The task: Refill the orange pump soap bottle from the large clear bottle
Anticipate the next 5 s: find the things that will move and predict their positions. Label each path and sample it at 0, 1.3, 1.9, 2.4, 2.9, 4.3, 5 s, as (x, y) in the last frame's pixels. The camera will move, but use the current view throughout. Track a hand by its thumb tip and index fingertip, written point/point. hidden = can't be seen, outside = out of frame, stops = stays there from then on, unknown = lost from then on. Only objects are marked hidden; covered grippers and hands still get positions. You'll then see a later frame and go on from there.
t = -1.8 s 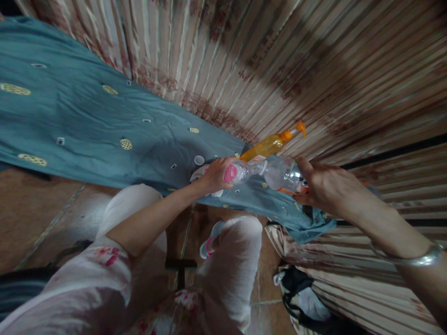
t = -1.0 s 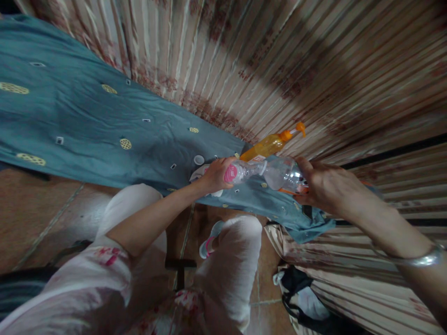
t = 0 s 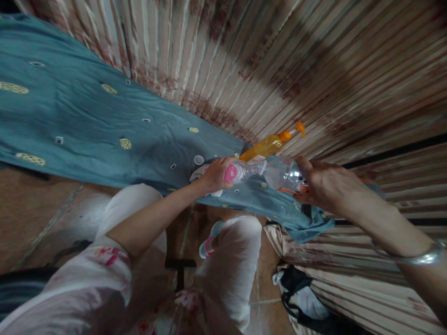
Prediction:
large clear plastic bottle with orange label: (314, 181) (316, 180) (317, 180) (318, 179) (318, 178) (322, 175) (324, 173)
right hand: (297, 190)/(298, 171) (298, 187)/(299, 166) (299, 185)/(300, 168) (299, 187)/(300, 167) (301, 185)/(298, 165) (304, 181)/(299, 162) (304, 178)/(302, 161)

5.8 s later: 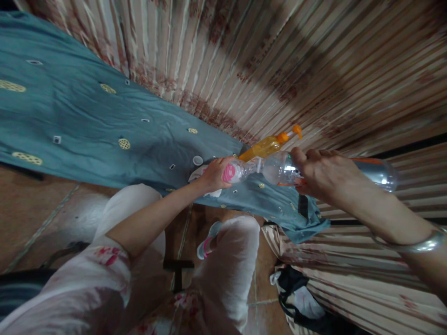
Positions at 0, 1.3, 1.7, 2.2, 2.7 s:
large clear plastic bottle with orange label: (322, 172) (326, 169) (327, 168) (329, 165) (330, 163)
right hand: (299, 176)/(298, 159) (302, 174)/(295, 154) (301, 171)/(296, 154) (305, 170)/(294, 151) (302, 161)/(293, 145)

